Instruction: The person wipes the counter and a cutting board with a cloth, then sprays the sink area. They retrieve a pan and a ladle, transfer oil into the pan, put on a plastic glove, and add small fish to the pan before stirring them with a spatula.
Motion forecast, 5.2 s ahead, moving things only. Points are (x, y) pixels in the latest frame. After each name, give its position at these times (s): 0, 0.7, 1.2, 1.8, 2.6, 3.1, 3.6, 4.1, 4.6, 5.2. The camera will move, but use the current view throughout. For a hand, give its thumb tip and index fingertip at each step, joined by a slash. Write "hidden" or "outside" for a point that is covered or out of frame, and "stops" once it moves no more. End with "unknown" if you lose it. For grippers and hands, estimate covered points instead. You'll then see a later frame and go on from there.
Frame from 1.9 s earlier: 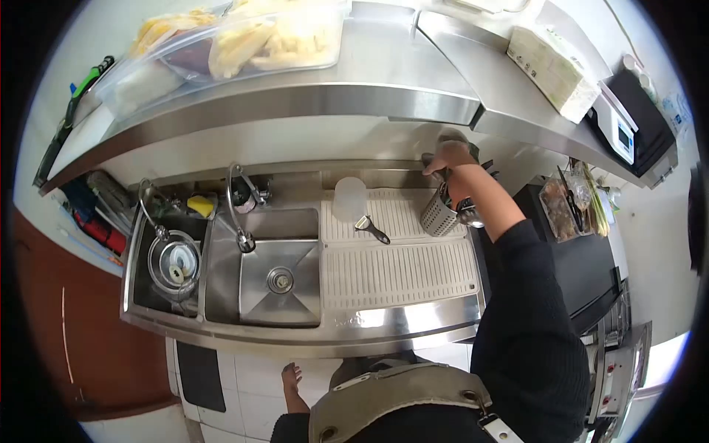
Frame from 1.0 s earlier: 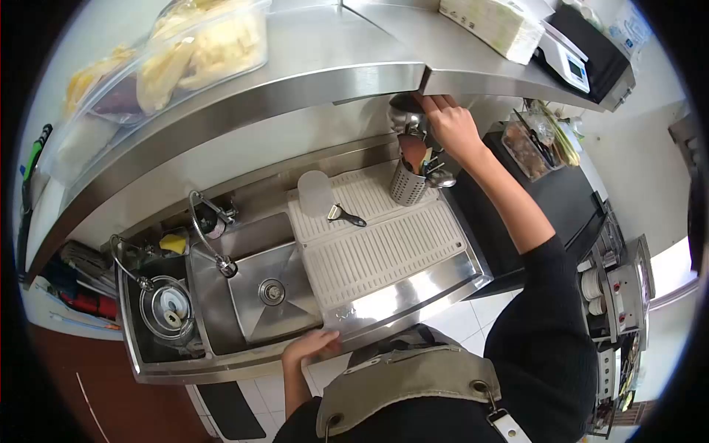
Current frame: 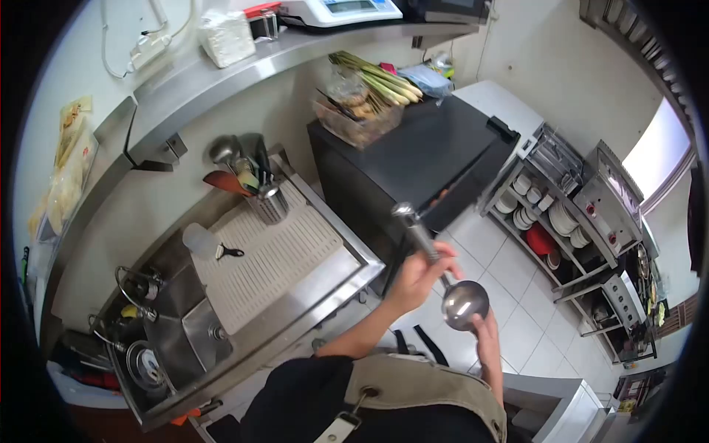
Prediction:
steel ladle: (443, 277) (586, 317) (649, 278) (647, 288) (648, 289) (656, 262) (656, 248) (657, 254) (661, 270) (659, 259)
steel frying pan: hidden (643, 261) (643, 261) (643, 261) (644, 256) (663, 237) (660, 222) (664, 227) (668, 244) (663, 231)
rectangular steel fryer lid: hidden (608, 174) (608, 174) (608, 174) (610, 176) (609, 175) (602, 149) (628, 172) (632, 207) (632, 207)
left hand: (445, 259)/(453, 254) (578, 319)/(578, 320) (619, 214)/(619, 215) (617, 171)/(617, 168) (612, 174)/(611, 169) (612, 173)/(612, 166) (604, 147)/(605, 141) (631, 171)/(631, 166) (634, 207)/(635, 201) (634, 208)/(633, 205)
right hand: (476, 318)/(479, 298) (597, 307)/(601, 306) (650, 295)/(649, 293) (658, 277)/(655, 281) (642, 270)/(644, 277) (658, 252)/(659, 258) (656, 239)/(658, 244) (659, 245)/(660, 250) (662, 262)/(663, 266) (659, 250)/(660, 255)

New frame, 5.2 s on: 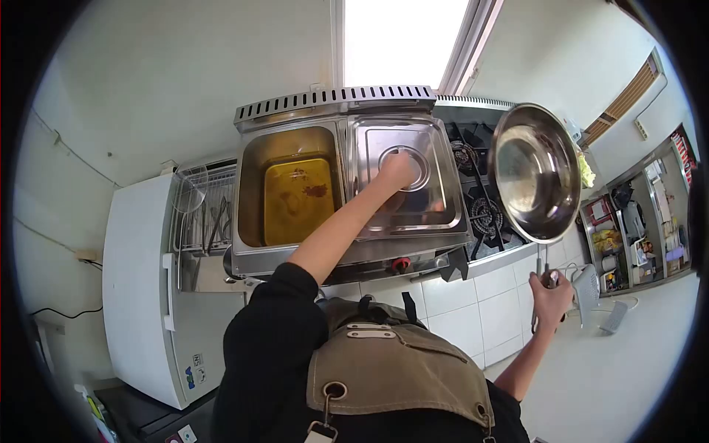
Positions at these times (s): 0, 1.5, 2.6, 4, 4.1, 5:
steel ladle: (538, 315) (287, 165) (305, 195) (307, 158) (306, 157) (247, 153)
steel frying pan: (535, 174) (170, 192) (181, 185) (255, 182) (254, 183) (252, 174)
rectangular steel fryer lid: (403, 173) (375, 166) stops
left hand: (411, 170)/(406, 157) (179, 267)/(180, 254) (197, 267)/(191, 262) (256, 253)/(256, 254) (254, 251)/(254, 253) (239, 236)/(241, 241)
right hand: (536, 277)/(544, 284) (307, 150)/(310, 156) (332, 151)/(333, 167) (341, 92)/(345, 113) (336, 92)/(341, 113) (276, 193)/(266, 183)

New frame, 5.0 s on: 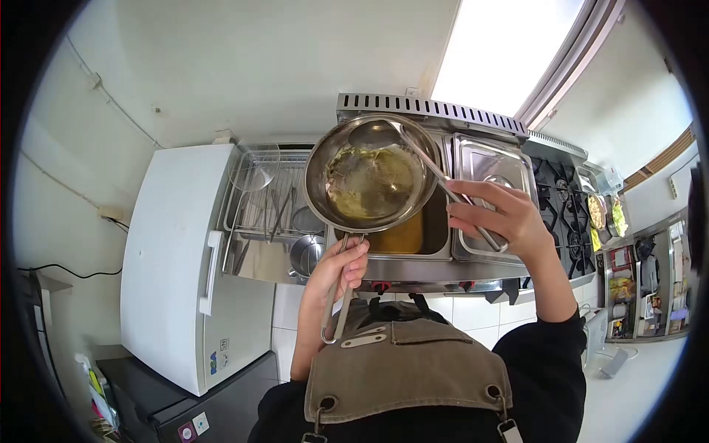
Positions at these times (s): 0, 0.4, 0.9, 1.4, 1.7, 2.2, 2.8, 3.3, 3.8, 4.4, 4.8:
steel ladle: (432, 168) (445, 165) (469, 125) (430, 186) (418, 205) (430, 209) (463, 183) (466, 170) (445, 165) (441, 160) (446, 159)
steel frying pan: (372, 175) (365, 167) (356, 171) (321, 169) (318, 174) (317, 175) (316, 172) (326, 176) (362, 182) stops
left hand: (364, 245)/(363, 250) (368, 244)/(367, 249) (355, 245)/(355, 250) (334, 248)/(335, 250) (333, 253)/(334, 254) (334, 254)/(333, 255) (336, 251)/(335, 255) (342, 256)/(344, 258) (365, 258)/(366, 258) stops
right hand: (458, 220)/(457, 209) (466, 209)/(468, 199) (552, 133)/(532, 131) (459, 192)/(453, 186) (446, 202)/(440, 200) (475, 178)/(466, 186) (519, 145)/(507, 155) (524, 128)/(512, 141) (501, 119)/(489, 132) (493, 123)/(480, 136) (511, 115)/(496, 127)

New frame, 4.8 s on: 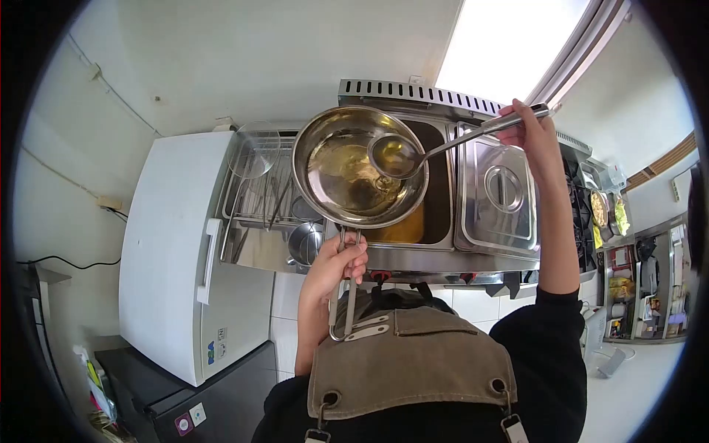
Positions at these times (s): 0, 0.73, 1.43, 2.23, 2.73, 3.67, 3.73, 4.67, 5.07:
steel ladle: (450, 145) (465, 178) (424, 206) (440, 218) (484, 215) (609, 286) (603, 284) (588, 267) (584, 269)
steel frying pan: (360, 168) (329, 163) (332, 158) (356, 114) (432, 108) (589, 243) (582, 244) (565, 239) (565, 239)
left hand: (364, 246)/(364, 246) (339, 238)/(339, 239) (340, 238)/(341, 238) (341, 180)/(342, 182) (417, 181)/(420, 180) (581, 286)/(578, 288) (575, 286)/(573, 288) (570, 237)/(566, 228) (505, 190)/(501, 176)
right hand: (518, 101)/(503, 114) (508, 152)/(499, 161) (450, 269)/(439, 260) (455, 255)/(458, 249) (523, 250)/(512, 246) (596, 309)/(602, 304) (591, 309)/(595, 303) (586, 289)/(586, 285) (578, 294)/(579, 288)

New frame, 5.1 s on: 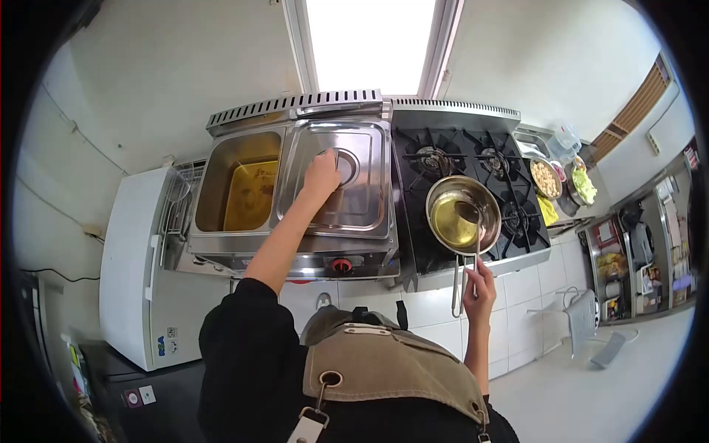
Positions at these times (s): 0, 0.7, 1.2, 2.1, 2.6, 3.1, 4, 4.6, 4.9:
steel ladle: (477, 244) (487, 252) (481, 249) (485, 244) (441, 177) (174, 161) (178, 212) stops
rectangular steel fryer lid: (336, 174) (269, 183) (242, 180) stops
left hand: (337, 170)/(331, 158) (269, 180)/(265, 166) (241, 178)/(239, 166) (241, 181)/(237, 174) (177, 255)/(173, 249) (151, 344)/(149, 341) (131, 309)/(129, 306) (139, 286)/(138, 282) (169, 274)/(169, 267)
right hand: (476, 277)/(472, 269) (471, 284)/(467, 279) (463, 280)/(459, 274) (488, 271)/(489, 267) (488, 189)/(472, 195) (149, 145)/(153, 148) (166, 216)/(161, 212) (153, 247)/(152, 239) (257, 362)/(261, 356)

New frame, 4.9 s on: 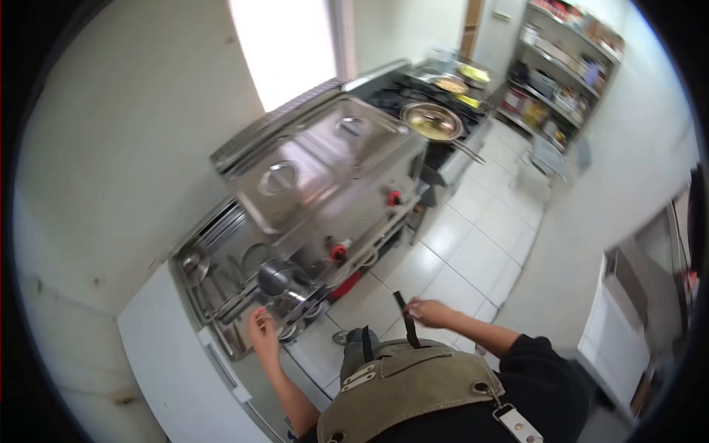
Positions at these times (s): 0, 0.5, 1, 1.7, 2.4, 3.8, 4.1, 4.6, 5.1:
left hand: (266, 316)/(260, 309) (478, 366)/(478, 354) (544, 374)/(546, 364) (585, 432)/(576, 441) (629, 325)/(631, 327) (419, 327)/(415, 329) (428, 320)/(426, 322) (443, 326)/(440, 327) (449, 357)/(443, 359)
right hand: (412, 317)/(407, 312) (546, 389)/(544, 387) outside (590, 436)/(582, 438) (631, 349)/(635, 341) (448, 182)/(446, 184) (443, 189)/(440, 192) (449, 181)/(448, 183) (445, 185)/(443, 191)

